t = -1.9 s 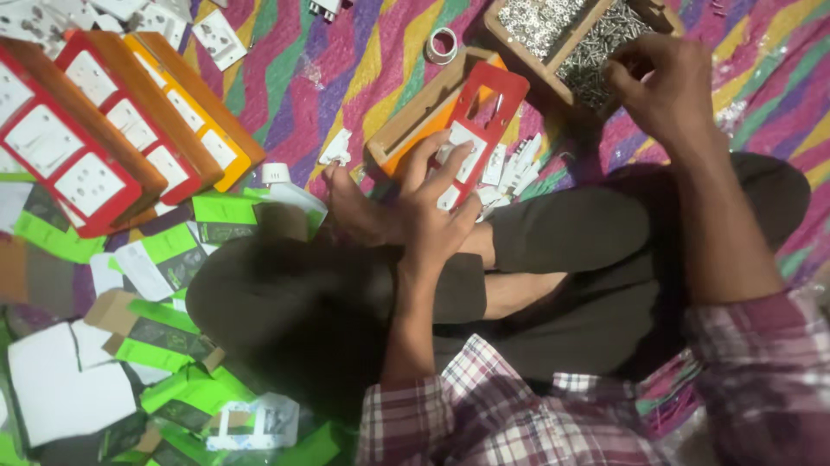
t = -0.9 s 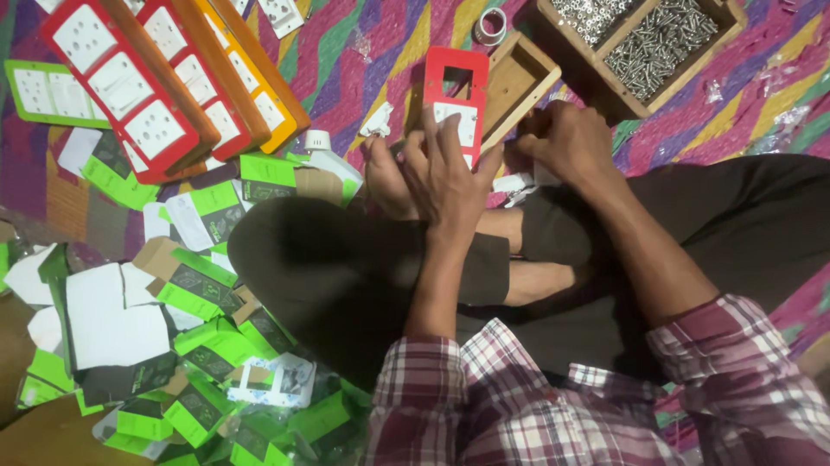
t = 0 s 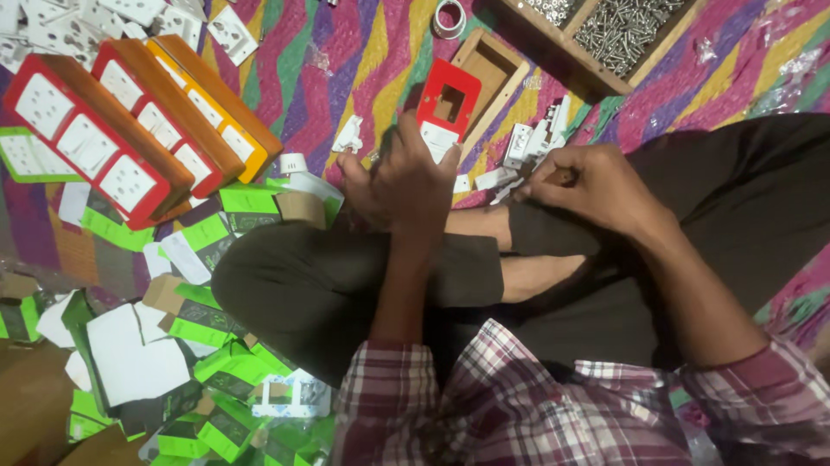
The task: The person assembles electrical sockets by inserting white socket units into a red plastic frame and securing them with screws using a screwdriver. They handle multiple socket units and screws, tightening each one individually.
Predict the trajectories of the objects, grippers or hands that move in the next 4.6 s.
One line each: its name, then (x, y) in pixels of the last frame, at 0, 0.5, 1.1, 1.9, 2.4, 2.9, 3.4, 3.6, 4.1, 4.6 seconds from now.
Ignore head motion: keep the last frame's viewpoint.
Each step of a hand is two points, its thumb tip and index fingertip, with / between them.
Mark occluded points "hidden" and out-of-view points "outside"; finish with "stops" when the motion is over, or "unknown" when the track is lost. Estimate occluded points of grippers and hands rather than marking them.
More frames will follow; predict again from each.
red plastic socket frame: (441, 123) (443, 120) (452, 114) (455, 117) (458, 115) stops
screwdriver: (545, 179) (519, 158) (517, 149) (516, 153) (519, 157) (519, 160) (517, 155) (515, 156) (522, 155) (521, 150)
left hand: (457, 150)/(409, 115) (462, 151)/(422, 120) (463, 144)/(427, 112) stops
right hand: (536, 190)/(533, 182) (548, 163)/(552, 147) (542, 161)/(542, 144) (542, 165)/(544, 150) (532, 170)/(549, 155) (527, 176)/(549, 149) (521, 178)/(538, 145) (516, 166)/(530, 158) (531, 168)/(532, 150) (531, 163)/(532, 148)

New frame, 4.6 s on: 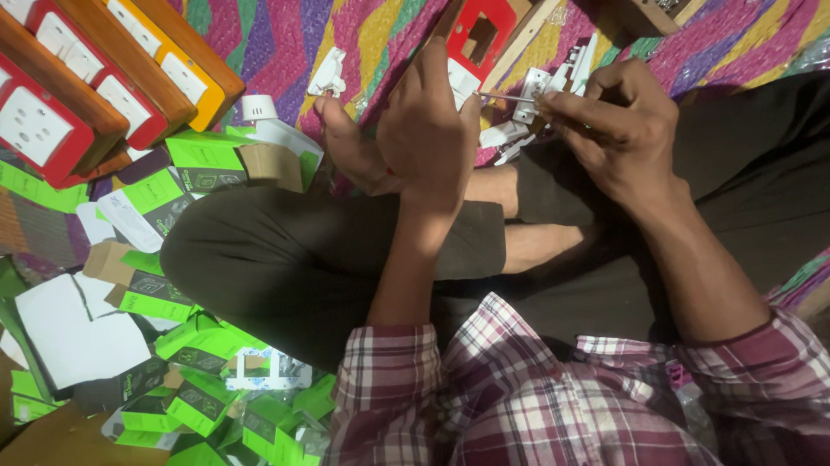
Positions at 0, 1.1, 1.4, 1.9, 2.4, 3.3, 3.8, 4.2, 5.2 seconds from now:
red plastic socket frame: (473, 54) (476, 51) (478, 52) (478, 53) (479, 53) (481, 53) (478, 52) (479, 52) (502, 86)
screwdriver: (539, 101) (528, 115) (532, 117) (526, 109) (536, 119) (523, 113) (522, 110) (520, 107) hidden
left hand: (471, 93)/(434, 43) (463, 84)/(437, 41) (463, 83)/(439, 44) (464, 83)/(441, 44) (466, 82)/(441, 43) (458, 81)/(439, 45) (463, 86)/(440, 45) (460, 75)/(440, 40) (503, 109)/(484, 48)
right hand: (550, 117)/(553, 98) (526, 125)/(546, 115) (524, 125)/(548, 115) (527, 117)/(551, 108) (526, 128)/(545, 100) (519, 119)/(541, 117) (516, 118)/(536, 106) (517, 121)/(537, 102) (521, 114)/(520, 95)

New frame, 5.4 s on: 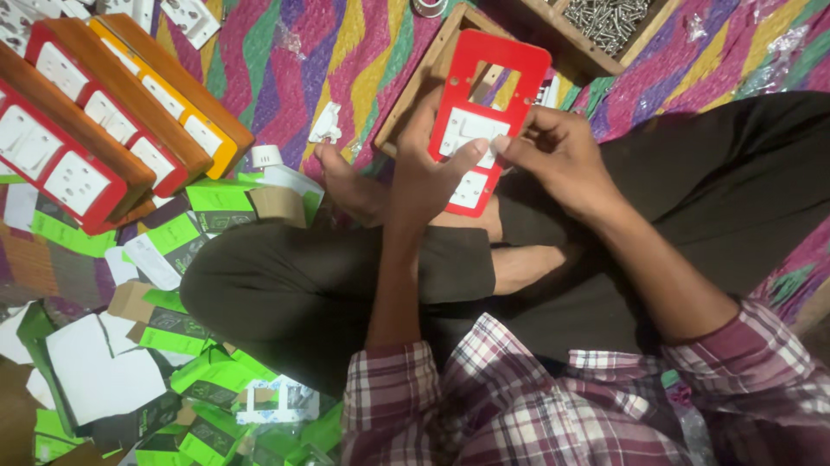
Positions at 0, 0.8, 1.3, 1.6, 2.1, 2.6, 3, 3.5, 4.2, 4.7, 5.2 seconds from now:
red plastic socket frame: (482, 123) (455, 86) (456, 97) (468, 96) (477, 103) (476, 104) (470, 89) (435, 96) (478, 106) (480, 104) (509, 99)
left hand: (480, 142)/(465, 86) (474, 142)/(455, 90) (461, 130)/(448, 93) (470, 134)/(455, 87) (480, 140)/(468, 97) (480, 139)/(470, 98) (478, 133)/(467, 94) (448, 134)/(436, 87) (477, 141)/(468, 93) (481, 141)/(475, 97) (505, 147)/(496, 107)
right hand: (500, 141)/(496, 132) outside outside (537, 12)/(534, 2) (483, 93)/(481, 86) (480, 103)/(477, 93) (522, 55)/(498, 62) (515, 96)/(502, 81) (500, 88)/(499, 79) (488, 103)/(488, 91) (530, 76)/(504, 80)

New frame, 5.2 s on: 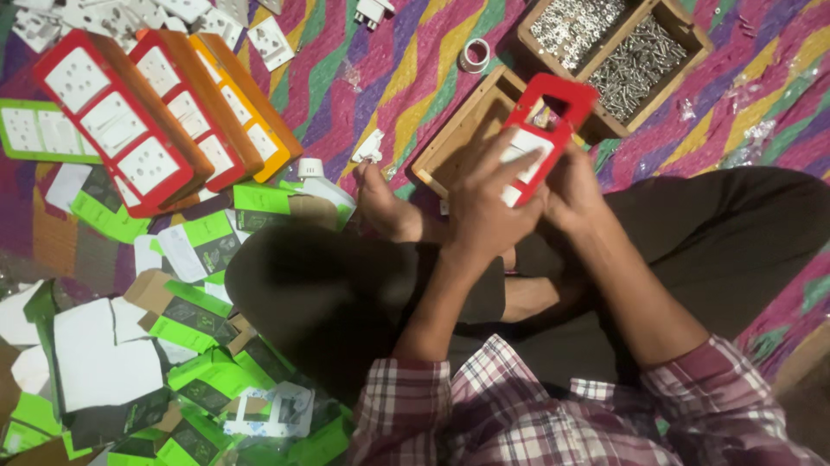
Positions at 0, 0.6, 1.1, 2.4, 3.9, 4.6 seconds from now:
red plastic socket frame: (534, 145) (507, 135) (497, 145) (516, 152) (519, 147) (508, 139)
left hand: (531, 182)/(528, 147) (505, 176)/(499, 132) (495, 171)/(493, 135) (511, 179)/(512, 144) (515, 185)/(514, 145) (513, 181)/(504, 145)
right hand: (551, 130)/(528, 131) (543, 132)/(536, 133) (547, 136)/(539, 135) (526, 149)/(526, 137) (539, 142)/(539, 136) (520, 145)/(522, 149)

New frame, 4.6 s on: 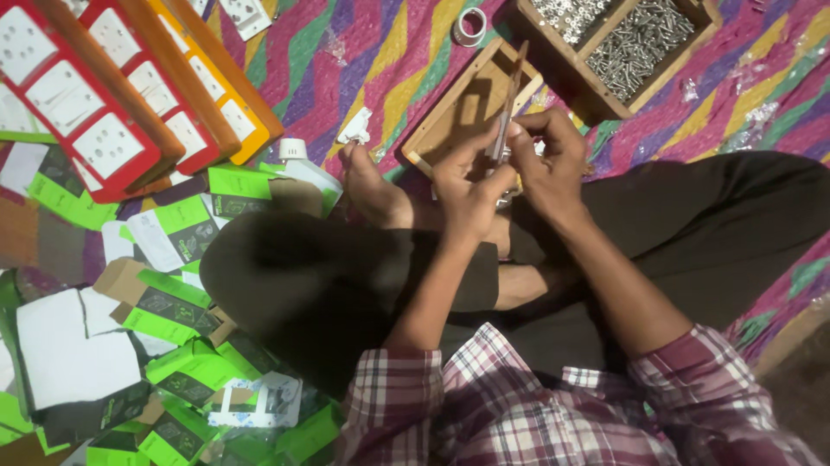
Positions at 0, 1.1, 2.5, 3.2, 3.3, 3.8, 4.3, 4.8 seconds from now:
red plastic socket frame: (504, 119) (446, 118) (495, 169) (469, 138) (465, 142) stops
screwdriver: hidden (536, 155) (552, 181) stops
white socket unit: hidden hidden (534, 159) (499, 118) (501, 121) (501, 126) stops
left hand: (509, 164)/(501, 125) (451, 142)/(437, 79) (504, 199)/(528, 135) (498, 169)/(476, 97) (499, 171)/(479, 101) (502, 154)/(472, 113) (504, 160)/(474, 116) (503, 161)/(475, 117)
right hand: (518, 126)/(519, 131) (537, 140)/(551, 116) (602, 77)/(605, 47) (638, 28)/(645, 17) (612, 48)/(618, 37) (529, 106)/(527, 100) (506, 120)/(502, 104) (502, 123)/(498, 109)

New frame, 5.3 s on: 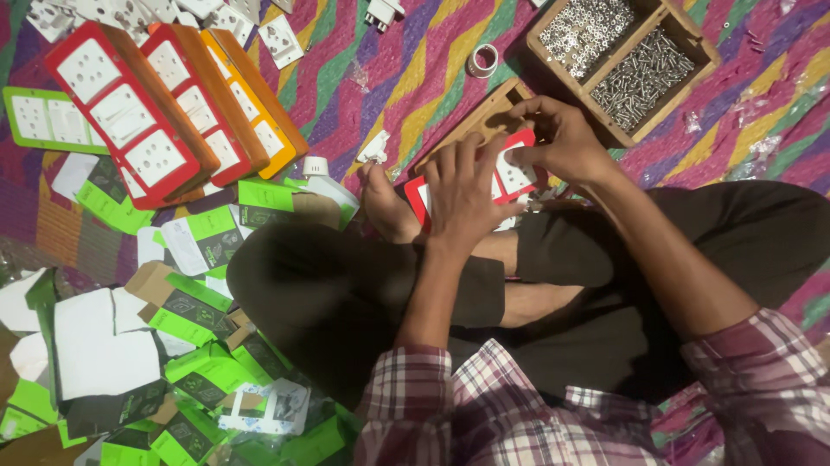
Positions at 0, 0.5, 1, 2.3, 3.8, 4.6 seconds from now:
red plastic socket frame: (473, 176) (484, 158) (480, 187) (492, 191) (469, 181) (476, 183)
white socket unit: (515, 167) (495, 157) (473, 145) (490, 150) (456, 138) (465, 139)
left hand: (518, 204)/(500, 139) (501, 177)/(481, 135) (473, 177)/(497, 147) (486, 175)/(512, 162) (458, 160)/(478, 149) (466, 159)/(495, 144)
right hand: (512, 158)/(513, 116) (572, 45)/(576, 27) (573, 46)/(579, 39) (518, 143)/(515, 145) (553, 151)/(536, 147) (559, 147)/(542, 150)

